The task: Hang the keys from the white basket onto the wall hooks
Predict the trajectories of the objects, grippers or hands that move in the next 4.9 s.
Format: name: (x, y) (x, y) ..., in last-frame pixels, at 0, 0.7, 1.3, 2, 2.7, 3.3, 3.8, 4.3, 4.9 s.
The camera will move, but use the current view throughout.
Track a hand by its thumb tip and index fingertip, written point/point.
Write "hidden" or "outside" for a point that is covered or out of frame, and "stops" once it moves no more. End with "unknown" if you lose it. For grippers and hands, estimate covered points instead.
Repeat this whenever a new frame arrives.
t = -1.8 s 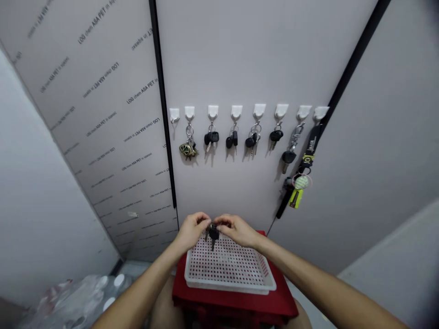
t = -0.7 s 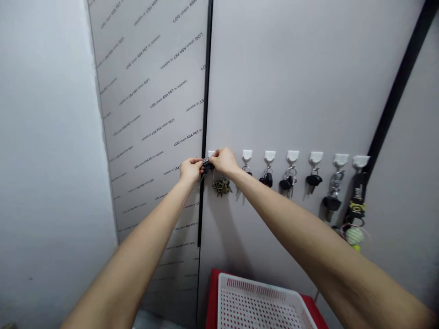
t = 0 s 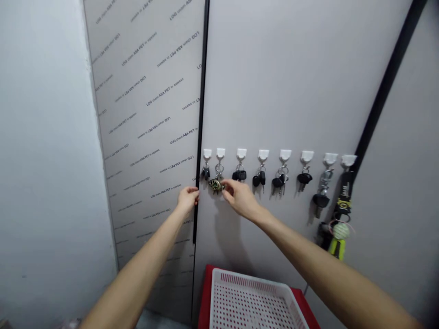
small bunch of black and silver keys: (206, 173) (206, 173) (206, 173) (209, 170) (212, 167) (210, 157) (203, 161) (219, 135) (260, 303)
keys with turtle keychain: (216, 184) (216, 184) (217, 183) (220, 179) (220, 167) (220, 156) (214, 160) (220, 154) (263, 307)
keys with two wide black heads: (239, 175) (239, 175) (239, 175) (239, 162) (242, 184) (266, 297) (257, 311) (257, 311) hidden
left hand: (200, 193)/(200, 190) (271, 205)/(244, 168) (223, 188)/(217, 172) (215, 172)/(215, 169) (216, 155)/(217, 156) (214, 146)/(213, 146) (206, 153)/(206, 153) (215, 137)/(217, 132) (250, 298)/(262, 302)
right hand: (225, 194)/(219, 187) (277, 207)/(295, 172) (257, 190)/(258, 179) (248, 155)/(244, 152) (241, 173)/(234, 173) (257, 271)/(246, 273) (228, 167)/(219, 163) (224, 168)/(220, 162) (262, 182)/(265, 177)

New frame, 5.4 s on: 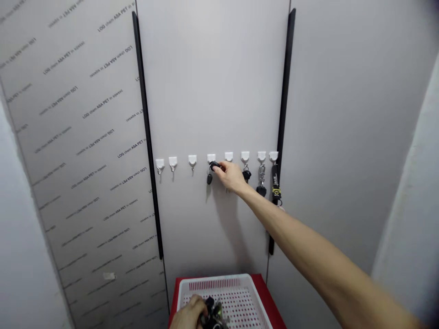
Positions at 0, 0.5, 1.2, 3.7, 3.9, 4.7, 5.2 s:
keys with turtle keychain: (215, 315) (210, 326) outside stops
pair of black-headed keys: (213, 171) (206, 259) (244, 313) hidden hidden hidden hidden
keys with silver clip: (261, 184) (261, 184) (261, 184) (297, 170) (295, 167) (236, 287) hidden
lanyard keychain with neon tag: (276, 195) (276, 195) (276, 195) (282, 184) (282, 181) (245, 319) outside
right hand: (214, 166)/(214, 168) (215, 257)/(215, 258) (252, 173)/(251, 178) (284, 153)/(285, 157) (281, 153)/(287, 160) (234, 286)/(240, 296) (238, 201)/(235, 224)

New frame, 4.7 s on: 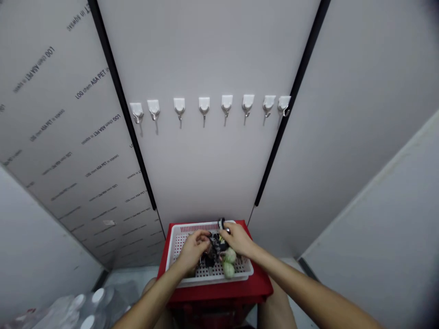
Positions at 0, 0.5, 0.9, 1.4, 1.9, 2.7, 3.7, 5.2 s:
small bunch of black and silver keys: hidden hidden hidden hidden (192, 230) (154, 163) (144, 136) (141, 136)
lanyard keychain with neon tag: (227, 253) (216, 262) stops
left hand: (210, 241)/(210, 235) (191, 162)/(201, 188) (195, 165)/(204, 192) (194, 250)/(192, 247) (190, 225)/(188, 219) (149, 151)/(143, 149) (128, 129)/(133, 125) (179, 202)/(177, 200)
right hand: (220, 229)/(225, 236) (233, 154)/(226, 177) (224, 161)/(221, 184) (201, 246)/(200, 246) (197, 229)/(191, 225) (153, 153)/(152, 150) (152, 143)/(146, 139) (186, 207)/(184, 206)

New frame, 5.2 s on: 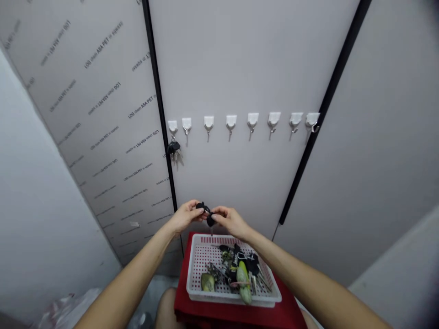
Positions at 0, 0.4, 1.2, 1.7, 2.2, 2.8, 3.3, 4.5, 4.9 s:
keys with two wide black heads: (207, 215) (196, 205) (186, 148) stops
black keys on large ring: hidden hidden hidden hidden (226, 257) (211, 195) (207, 146) stops
lanyard keychain with neon tag: (243, 279) (243, 279) (243, 279) (243, 279) (243, 279) (243, 279) (243, 279) (233, 271) (228, 213)
left hand: (206, 211)/(204, 209) (194, 200)/(194, 196) (174, 145)/(180, 140) (210, 243)/(215, 239) (219, 260)/(223, 257) (216, 193)/(218, 194) (209, 147)/(209, 147) (226, 268)/(225, 264) (222, 198)/(221, 198)
right hand: (212, 217)/(209, 216) (199, 202)/(201, 202) (188, 134)/(187, 139) (236, 247)/(229, 247) (237, 248)/(234, 249) (214, 183)/(216, 181) (212, 134)/(208, 132) (236, 264)/(235, 268) (234, 199)/(235, 200)

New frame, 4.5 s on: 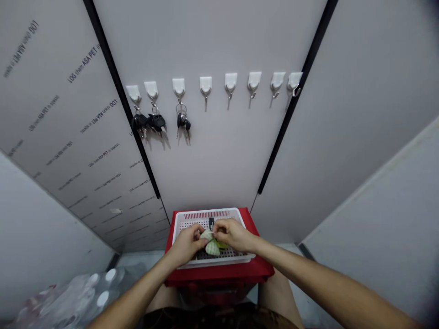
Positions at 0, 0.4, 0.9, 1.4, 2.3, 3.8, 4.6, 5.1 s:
keys with turtle keychain: (196, 249) (196, 249) (196, 249) (196, 249) (196, 249) (196, 249) (204, 241) (217, 222)
keys with silver clip: hidden (231, 235) (231, 235) (231, 235) (225, 230) (226, 124) stops
lanyard keychain with neon tag: (211, 241) (201, 189) (204, 127) stops
left hand: (207, 239)/(206, 235) (197, 174)/(197, 174) (201, 101)/(202, 113) (204, 115)/(200, 111) (219, 222)/(222, 219) (209, 202)/(213, 195) (194, 242)/(202, 237) (214, 222)/(216, 206)
right hand: (216, 235)/(214, 238) (210, 173)/(211, 175) (210, 98)/(210, 104) (214, 107)/(211, 108) (229, 223)/(227, 224) (222, 153)/(223, 148) (213, 238)/(209, 238) (214, 211)/(218, 210)

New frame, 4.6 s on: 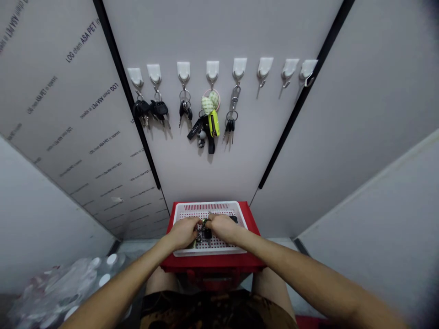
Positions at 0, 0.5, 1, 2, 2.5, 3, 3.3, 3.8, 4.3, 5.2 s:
keys with turtle keychain: (203, 231) (217, 214) (257, 141) (259, 108) (251, 121) stops
pair of black-headed keys: (226, 225) (226, 225) (226, 225) (226, 225) (226, 225) (225, 225) (222, 223) (256, 148) (279, 102) (276, 108)
left hand: (194, 232)/(201, 227) (215, 213)/(217, 198) (253, 143)/(253, 140) (263, 117)/(263, 109) (230, 186)/(231, 181) (220, 224)/(221, 220) (217, 217)/(218, 215) (253, 151)/(255, 140) (270, 130)/(276, 115) (231, 222)/(235, 212)
right hand: (213, 228)/(209, 229) (215, 202)/(219, 202) (267, 113)/(269, 112) (271, 75)/(266, 74) (260, 151)/(252, 146) (231, 221)/(230, 222) (225, 220)/(223, 221) (263, 134)/(261, 137) (294, 81)/(287, 83) (233, 214)/(231, 215)

